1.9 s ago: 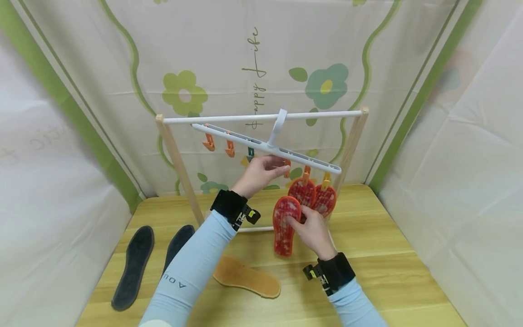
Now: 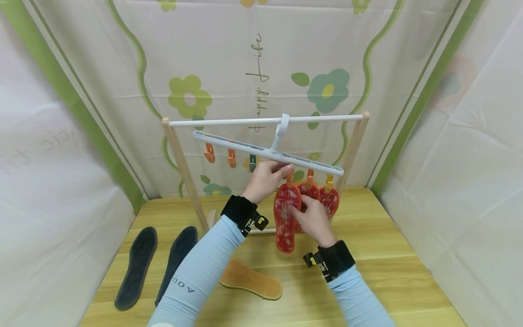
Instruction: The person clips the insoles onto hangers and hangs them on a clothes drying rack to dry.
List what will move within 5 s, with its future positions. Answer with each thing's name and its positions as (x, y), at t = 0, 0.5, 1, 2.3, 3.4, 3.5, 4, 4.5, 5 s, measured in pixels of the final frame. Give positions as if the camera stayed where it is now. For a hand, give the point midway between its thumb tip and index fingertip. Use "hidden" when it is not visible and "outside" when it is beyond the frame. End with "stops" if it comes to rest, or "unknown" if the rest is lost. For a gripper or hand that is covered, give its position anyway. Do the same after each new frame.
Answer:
red patterned insole: (286, 217) (285, 215) (285, 212) (290, 201) stops
left hand: (293, 167) (293, 166) (293, 166) (294, 166) (263, 187) (257, 194) (223, 243) (209, 277) (214, 290)
right hand: (290, 205) (289, 202) (288, 201) (298, 214) (327, 244) (329, 245) (335, 252) (329, 259) (323, 266)

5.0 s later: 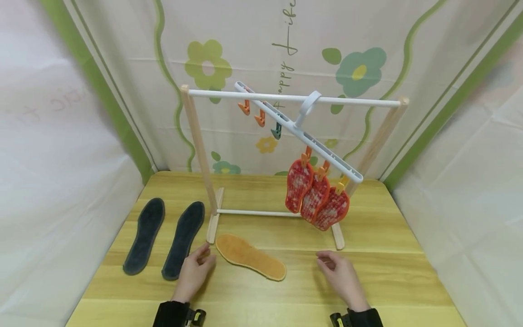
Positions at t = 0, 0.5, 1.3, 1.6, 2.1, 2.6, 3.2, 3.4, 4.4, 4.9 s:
orange insole: (251, 257) (251, 257) (252, 256) (252, 255) (256, 264) (255, 257) (246, 241) (242, 229) (242, 224) (246, 224)
left hand: (209, 252) (215, 247) (222, 247) (221, 247) (228, 251) (229, 237) (230, 222) (230, 215) (233, 207) (237, 206)
right hand: (318, 260) (309, 261) (307, 261) (306, 259) (307, 260) (303, 250) (289, 202) (281, 171) (267, 126) (265, 133)

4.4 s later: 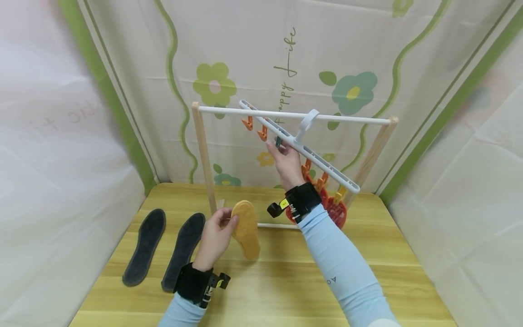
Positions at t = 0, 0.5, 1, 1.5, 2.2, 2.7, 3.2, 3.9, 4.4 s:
orange insole: (247, 229) (250, 229) (257, 225) (268, 211) (271, 208) (274, 208) (275, 206) (275, 204) (276, 200)
left hand: (237, 215) (240, 214) (248, 209) (262, 194) (267, 188) (269, 187) (272, 184) stops
right hand: (270, 139) (267, 145) (268, 155) (270, 158) (274, 160) (275, 161) stops

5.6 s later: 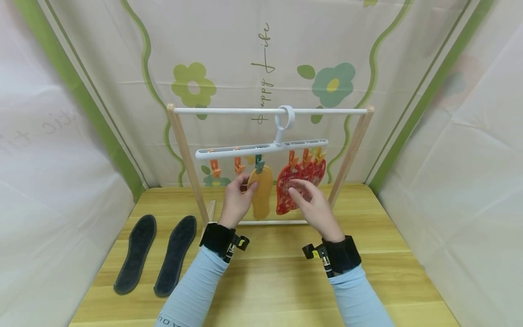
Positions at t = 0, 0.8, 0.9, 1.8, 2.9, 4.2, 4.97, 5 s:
left hand: (257, 181) (253, 186) (252, 187) (238, 201) (178, 238) (169, 229) stops
right hand: (291, 187) (300, 201) (301, 202) (304, 218) (306, 240) (314, 246) (316, 242) (316, 242)

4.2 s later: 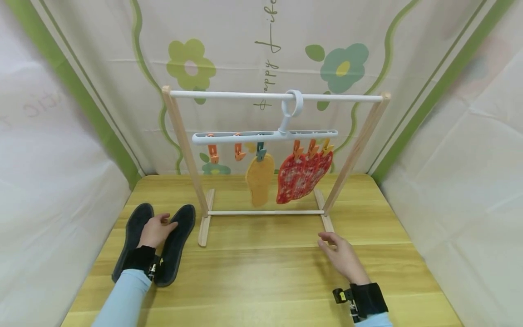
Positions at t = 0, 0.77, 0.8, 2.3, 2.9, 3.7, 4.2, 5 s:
dark gray insole: (174, 244) (176, 244) (176, 244) (196, 220) (212, 214) (222, 209) (224, 206) (228, 207)
left hand: (170, 221) (172, 221) (172, 220) (188, 204) (207, 199) (219, 192) (221, 189) (226, 191)
right hand: (319, 239) (322, 235) (322, 234) (302, 198) (257, 168) (236, 145) (229, 150) (232, 150)

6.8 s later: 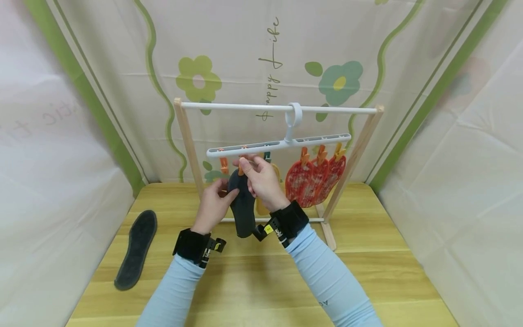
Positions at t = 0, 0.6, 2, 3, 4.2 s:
dark gray insole: (242, 203) (241, 196) stops
dark gray insole: (136, 250) (136, 250) (136, 250) (136, 250) (140, 233)
left hand: (235, 187) (235, 184) (233, 186) (183, 216) (136, 218)
right hand: (239, 158) (248, 164) (296, 197) (307, 215) (314, 235)

